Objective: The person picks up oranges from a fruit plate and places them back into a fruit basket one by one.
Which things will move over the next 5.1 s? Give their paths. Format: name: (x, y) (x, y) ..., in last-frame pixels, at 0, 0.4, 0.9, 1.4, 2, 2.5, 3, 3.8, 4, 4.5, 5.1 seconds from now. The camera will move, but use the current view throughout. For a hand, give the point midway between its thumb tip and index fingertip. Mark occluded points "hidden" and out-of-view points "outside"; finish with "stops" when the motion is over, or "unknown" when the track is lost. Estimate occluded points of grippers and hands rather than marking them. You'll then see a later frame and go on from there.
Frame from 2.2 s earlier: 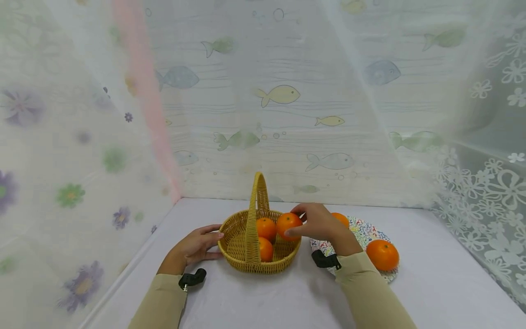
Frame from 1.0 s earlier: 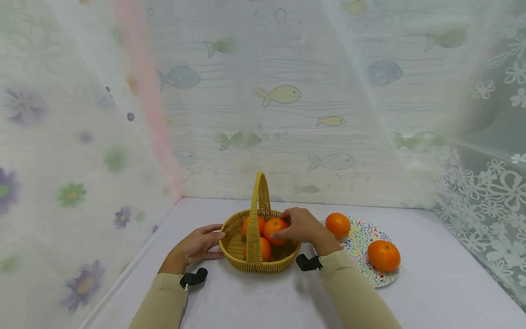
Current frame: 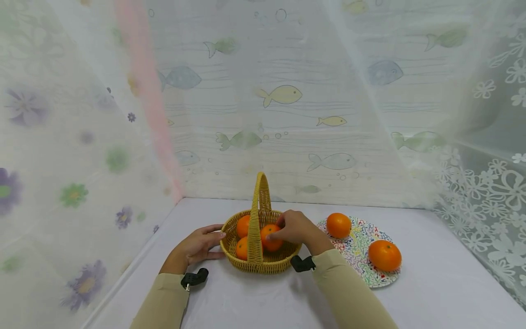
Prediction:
right hand: (270, 233) (269, 233) (268, 232) (272, 229) (286, 224) (304, 217) (321, 212) (336, 213) (335, 215) (333, 220) (334, 221)

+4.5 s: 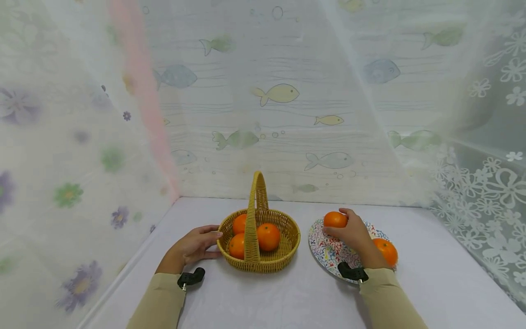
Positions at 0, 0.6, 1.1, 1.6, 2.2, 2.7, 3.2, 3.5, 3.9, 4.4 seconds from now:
orange: (335, 223) (334, 223) (335, 223) (335, 222) (335, 219) (333, 216) (329, 214) (326, 214) (319, 214) (312, 215)
right hand: (330, 218) (331, 220) (331, 219) (331, 218) (331, 214) (329, 212) (325, 209) (322, 209) (314, 209) (307, 211)

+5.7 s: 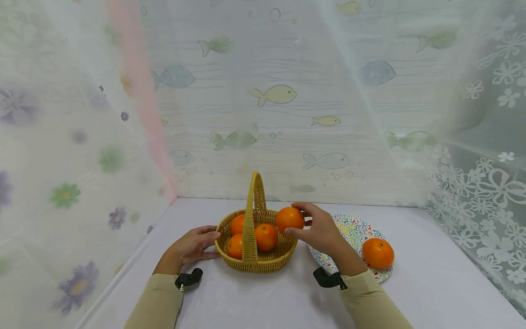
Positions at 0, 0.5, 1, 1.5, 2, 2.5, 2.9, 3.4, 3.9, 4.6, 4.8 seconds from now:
orange: (289, 221) (281, 230) (277, 235) (271, 239) (268, 239) (266, 243) (266, 245) stops
right hand: (285, 218) (275, 227) (270, 231) (262, 236) (260, 237) (258, 239) (258, 243) (258, 246) (259, 246) (266, 244) (275, 243)

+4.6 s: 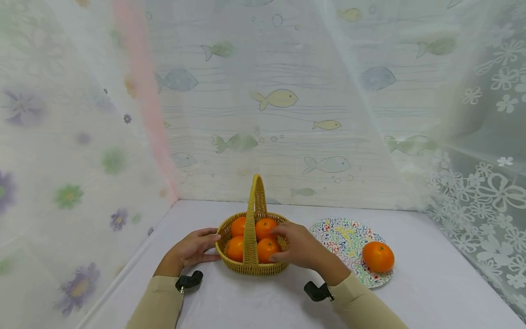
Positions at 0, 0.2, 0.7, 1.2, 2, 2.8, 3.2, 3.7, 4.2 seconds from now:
orange: (378, 257) (378, 257) (378, 257) (378, 257) (378, 256) (368, 249) (349, 237) (324, 223) (300, 221)
right hand: (267, 246) (276, 246) (307, 245) (347, 244) (367, 251) (358, 245) (341, 232) (316, 219) (293, 216)

